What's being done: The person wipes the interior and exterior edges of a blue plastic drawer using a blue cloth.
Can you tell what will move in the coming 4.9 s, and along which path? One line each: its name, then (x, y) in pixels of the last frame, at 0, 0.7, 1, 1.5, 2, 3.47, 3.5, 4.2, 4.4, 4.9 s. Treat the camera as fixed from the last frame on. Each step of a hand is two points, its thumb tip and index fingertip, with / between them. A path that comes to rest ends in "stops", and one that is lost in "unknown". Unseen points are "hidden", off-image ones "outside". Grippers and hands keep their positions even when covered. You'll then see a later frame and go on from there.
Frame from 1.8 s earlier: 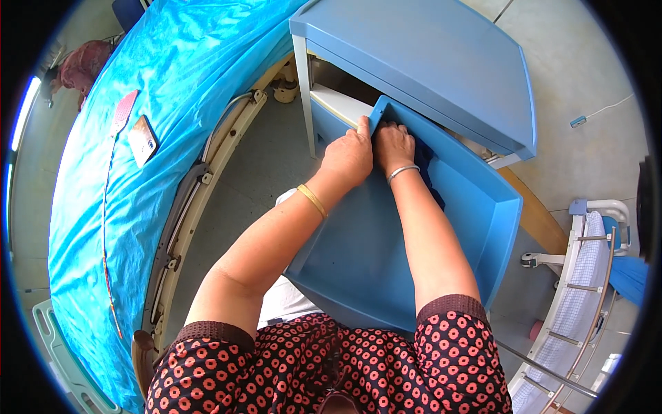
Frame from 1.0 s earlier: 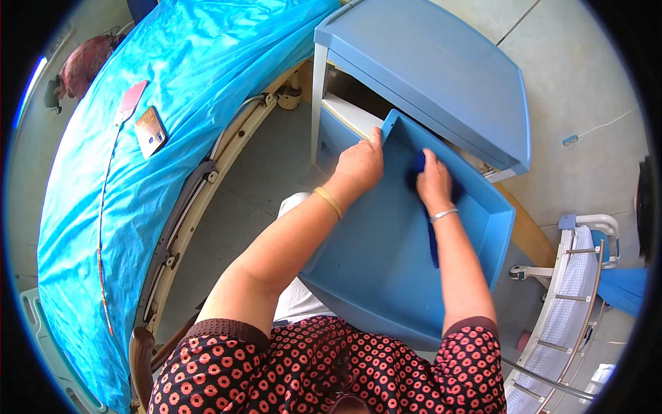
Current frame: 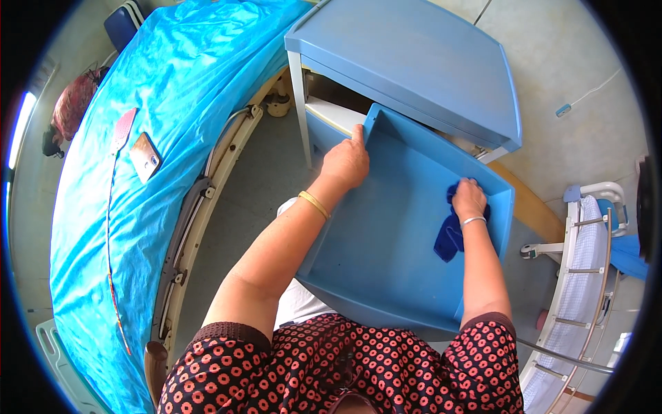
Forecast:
dark blue cloth: (452, 223) (422, 174) (417, 177) (432, 197) (408, 177) (395, 161) (395, 162) (388, 158) (397, 163) (436, 200)
right hand: (461, 192)/(462, 187) (377, 140)/(378, 139) (383, 173)/(383, 164) (423, 164)/(422, 161) (398, 145)/(398, 144) (383, 134)/(389, 118) (382, 137)/(388, 118) (381, 138)/(385, 121) (372, 139)/(378, 131) (442, 175)/(441, 166)

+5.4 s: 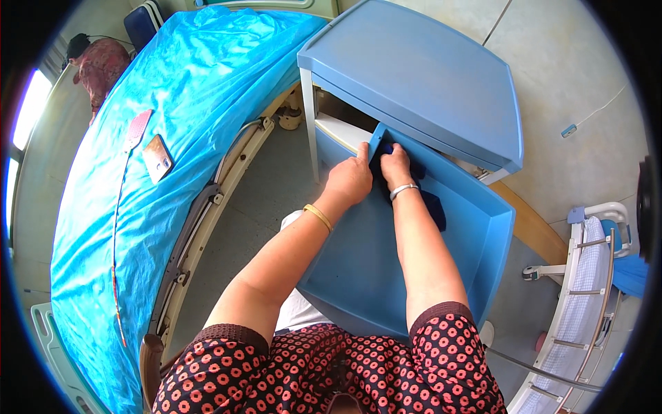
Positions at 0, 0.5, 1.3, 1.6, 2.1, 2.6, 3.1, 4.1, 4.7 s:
dark blue cloth: (416, 186) (397, 176) (396, 179) (405, 183) (391, 175) (401, 181) (420, 191) (446, 208) (421, 192)
right hand: (388, 155)/(391, 144) (384, 155)/(388, 134) (395, 133)/(389, 119) (411, 155)/(428, 135) (391, 133)/(417, 122) (395, 135)/(420, 125) (441, 170)/(454, 146) (475, 200)/(472, 178) (389, 167)/(390, 165)

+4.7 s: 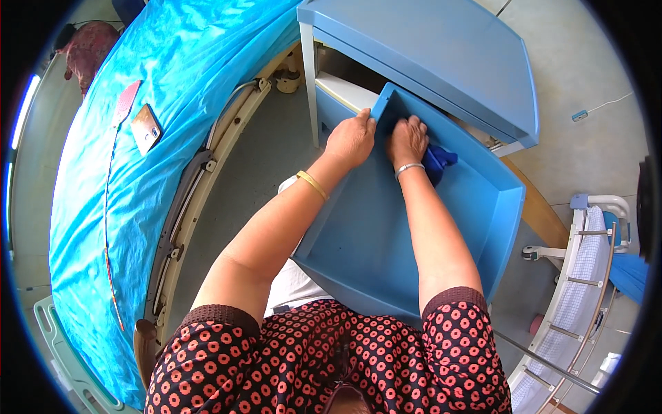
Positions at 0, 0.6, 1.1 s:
dark blue cloth: (431, 158) (397, 191) (393, 233)
right hand: (398, 130)/(399, 128) (361, 198)/(355, 189) (375, 270)/(357, 267)

